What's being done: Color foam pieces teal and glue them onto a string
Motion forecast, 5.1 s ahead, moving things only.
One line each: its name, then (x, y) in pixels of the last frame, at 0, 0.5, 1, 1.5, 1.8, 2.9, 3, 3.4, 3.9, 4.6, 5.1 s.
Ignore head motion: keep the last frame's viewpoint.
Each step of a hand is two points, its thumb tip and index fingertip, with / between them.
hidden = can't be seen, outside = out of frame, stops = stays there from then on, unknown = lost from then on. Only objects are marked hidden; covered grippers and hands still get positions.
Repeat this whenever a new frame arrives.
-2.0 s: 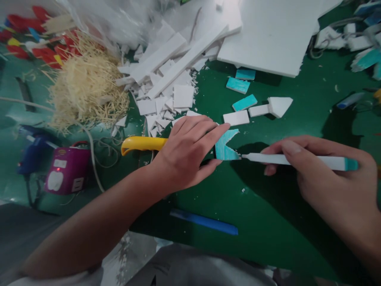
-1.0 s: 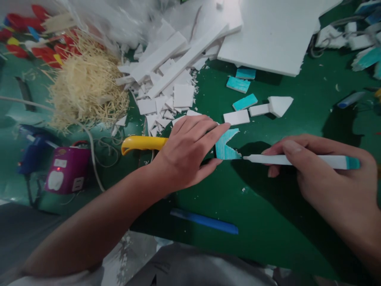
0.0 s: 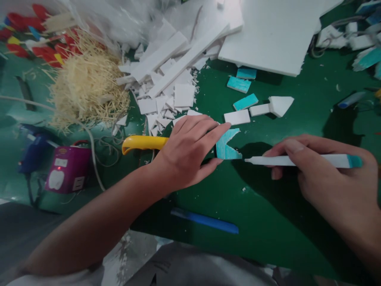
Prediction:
white marker with teal end: (304, 161) (315, 156) (313, 156) (314, 153) (313, 151) (301, 160) (298, 161) (286, 168) (281, 198) (253, 225) (253, 225)
translucent teal marker cap: hidden hidden (202, 121) (202, 121) (206, 127) (225, 150) (227, 152) (229, 162) (235, 192) (219, 214) (219, 214)
dark gray marker: hidden hidden (185, 174) (185, 174) (185, 174) (185, 174) (185, 174) (185, 174) (185, 174) (200, 157) (243, 187)
left hand: (217, 153)/(227, 126) (208, 151)/(236, 130) (201, 165)/(185, 169) (174, 143)/(179, 139) (199, 130)/(206, 120) (223, 153)/(228, 152) (226, 157)/(231, 154) (238, 172)/(234, 168) (235, 199)/(238, 206) (196, 165)/(183, 172) (222, 194)/(234, 181)
right hand: (278, 140)/(266, 157) (292, 137)/(274, 148) (293, 141)/(278, 149) (294, 136)/(279, 148) (295, 138)/(278, 146) (295, 162)/(278, 158) (295, 163)/(276, 157) (276, 180)/(269, 164) unknown

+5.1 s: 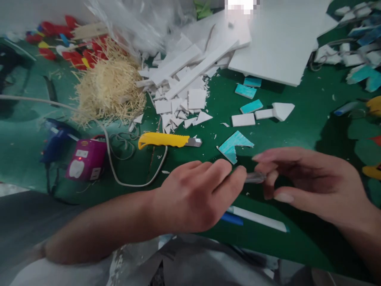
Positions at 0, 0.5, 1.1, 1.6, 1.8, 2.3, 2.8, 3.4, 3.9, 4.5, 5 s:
dark gray marker: (249, 178) (254, 164) (256, 182) (258, 185) (269, 170) (326, 154) (315, 147) (308, 151) (302, 149) stops
clear gray marker cap: hidden (233, 168) (244, 181) (241, 183) (234, 170) (237, 183) stops
left hand: (232, 182)/(242, 171) (244, 176)/(222, 170) (261, 185)/(230, 189) (256, 189)/(227, 198) (243, 173)/(227, 177) (240, 163)/(234, 129) (226, 158)/(233, 130) (222, 157)/(232, 134) stops
right hand: (261, 190)/(251, 166) (263, 169)/(256, 159) (257, 182)/(248, 177) (255, 187)/(257, 181) (267, 178)/(255, 155) (337, 157)/(317, 129) (320, 133)/(278, 128) (263, 136)/(271, 146) (260, 137)/(266, 143) stops

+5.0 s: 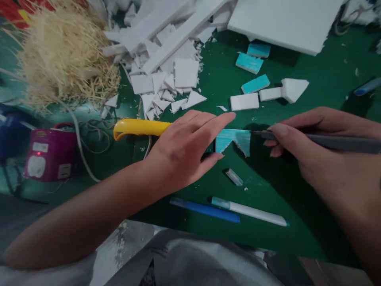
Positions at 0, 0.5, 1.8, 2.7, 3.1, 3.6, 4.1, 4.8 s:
dark gray marker: (321, 141) (318, 160) (312, 162) (313, 140) (309, 139) (310, 139) (311, 139) (306, 140)
right hand: (267, 124)/(270, 132) (277, 141)/(277, 154) (265, 147)/(267, 154) (267, 123)/(270, 132) (272, 118)/(271, 131) (267, 123)/(270, 131) (275, 119)/(274, 130) (269, 123)/(267, 128)

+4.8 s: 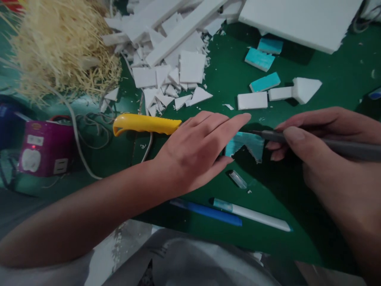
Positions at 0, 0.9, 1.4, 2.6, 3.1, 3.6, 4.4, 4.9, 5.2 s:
dark gray marker: (321, 145) (316, 146) (315, 146) (314, 154) (315, 154) (323, 148) (320, 144) (320, 145) (320, 151)
right hand: (280, 125)/(277, 130) (279, 123)/(276, 135) (277, 126)/(275, 136) (277, 131)/(275, 147) (281, 130)/(276, 147) (297, 125)/(287, 137) (286, 122)/(279, 133) (285, 122)/(279, 136) (286, 131)/(280, 141)

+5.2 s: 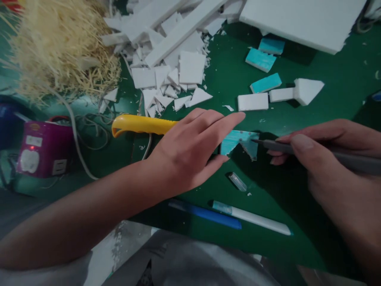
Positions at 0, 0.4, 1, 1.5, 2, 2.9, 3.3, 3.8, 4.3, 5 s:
right hand: (287, 135)/(281, 144) (282, 137)/(280, 146) (280, 138)/(279, 148) (290, 142)/(285, 152) (293, 143)/(286, 156) (303, 137)/(290, 149) (296, 139)/(287, 152) (297, 132)/(286, 141) (290, 129)/(283, 141) (289, 126)/(282, 138)

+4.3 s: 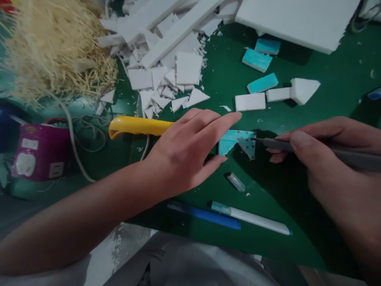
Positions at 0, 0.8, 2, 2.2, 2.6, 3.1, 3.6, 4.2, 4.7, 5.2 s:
dark gray marker: (321, 153) (320, 149) (318, 165) (318, 164) (315, 148) (315, 148) (314, 155) (314, 153) (320, 150) (315, 147)
right hand: (286, 128)/(280, 141) (286, 125)/(280, 137) (288, 142)/(283, 155) (289, 140)/(281, 151) (280, 123)/(274, 135) (278, 123)/(273, 137) (280, 129)/(273, 144) (281, 129)/(274, 143) (277, 131)/(277, 137) (278, 129)/(275, 134)

